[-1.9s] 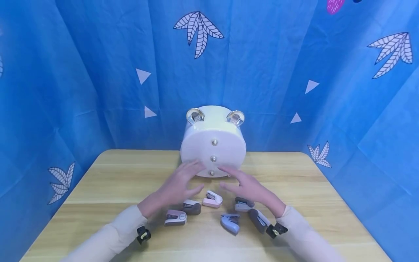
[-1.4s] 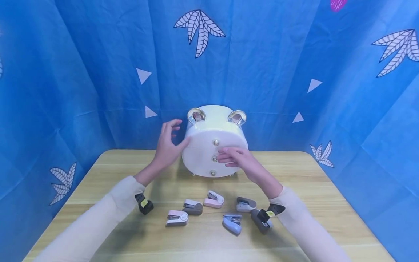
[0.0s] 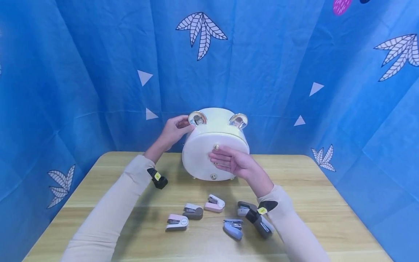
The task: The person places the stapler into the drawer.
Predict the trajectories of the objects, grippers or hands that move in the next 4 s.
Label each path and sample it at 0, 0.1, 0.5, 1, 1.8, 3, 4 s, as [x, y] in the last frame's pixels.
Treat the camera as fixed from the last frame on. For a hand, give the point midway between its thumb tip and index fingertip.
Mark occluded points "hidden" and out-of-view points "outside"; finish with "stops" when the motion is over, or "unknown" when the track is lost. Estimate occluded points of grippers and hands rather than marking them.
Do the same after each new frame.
white arched drawer with gold knob: [216, 144] [216, 146] [217, 152] [216, 158] [217, 162] stops
gray stapler with pale top: [264, 227] [264, 227] [264, 227] [264, 227] [264, 227] [260, 221] [270, 207]
right hand: [213, 149] [213, 151] [214, 160] [213, 170] [215, 180] [257, 223] [273, 209]

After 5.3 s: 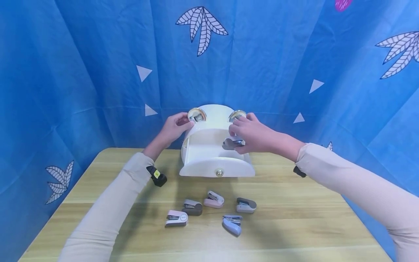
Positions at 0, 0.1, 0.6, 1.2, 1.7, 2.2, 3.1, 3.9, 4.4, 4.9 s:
white stapler with gray top: [246, 205] [246, 205] [246, 205] [246, 205] [246, 205] [246, 205] [246, 205] [246, 205] [254, 205] [268, 186]
right hand: [233, 144] [231, 145] [232, 149] [230, 150] [233, 149] [260, 155] [247, 203] [247, 207] [255, 207] [269, 189]

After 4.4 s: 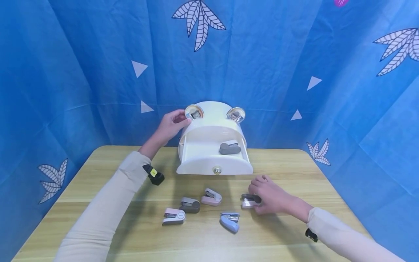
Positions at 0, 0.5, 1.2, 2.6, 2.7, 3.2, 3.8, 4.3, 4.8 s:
white stapler with gray top: [251, 201] [265, 183] [257, 139] [202, 144] stops
right hand: [252, 203] [266, 185] [256, 140] [204, 143] [204, 144] [203, 145] [202, 144] [211, 140] [226, 161]

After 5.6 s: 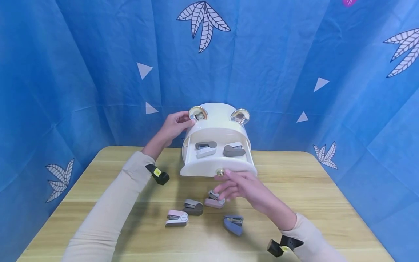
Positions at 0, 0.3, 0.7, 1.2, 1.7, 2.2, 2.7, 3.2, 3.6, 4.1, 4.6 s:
white arched drawer with gold knob: [218, 159] [218, 160] [219, 155] [218, 148] [217, 142] stops
right hand: [217, 176] [215, 176] [216, 167] [215, 155] [214, 148] [214, 148] [214, 145] [214, 144] [214, 144] [214, 152] [219, 164]

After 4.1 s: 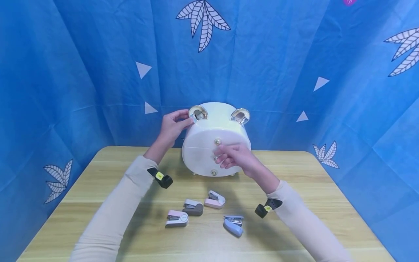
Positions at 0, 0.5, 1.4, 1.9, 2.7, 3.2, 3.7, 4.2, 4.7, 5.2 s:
white rectangular drawer with gold knob: [215, 156] [215, 156] [215, 158] [217, 162] [217, 169] stops
blue stapler: [233, 226] [233, 226] [233, 226] [233, 226] [233, 226] [233, 226] [233, 226] [233, 225] [235, 224] [239, 195]
right hand: [214, 152] [218, 165] [211, 161] [213, 174] [214, 188] [218, 206] [231, 222] [235, 227] [238, 225] [242, 195]

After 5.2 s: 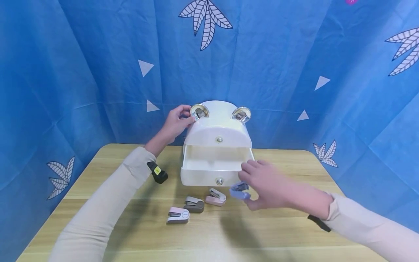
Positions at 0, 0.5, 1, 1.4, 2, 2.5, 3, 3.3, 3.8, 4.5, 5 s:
blue stapler: [240, 191] [231, 159] [208, 157] [202, 160] [201, 163] stops
right hand: [243, 192] [234, 158] [209, 156] [202, 158] [201, 161] [202, 162] [202, 158] [202, 157] [214, 190] [222, 203] [217, 195]

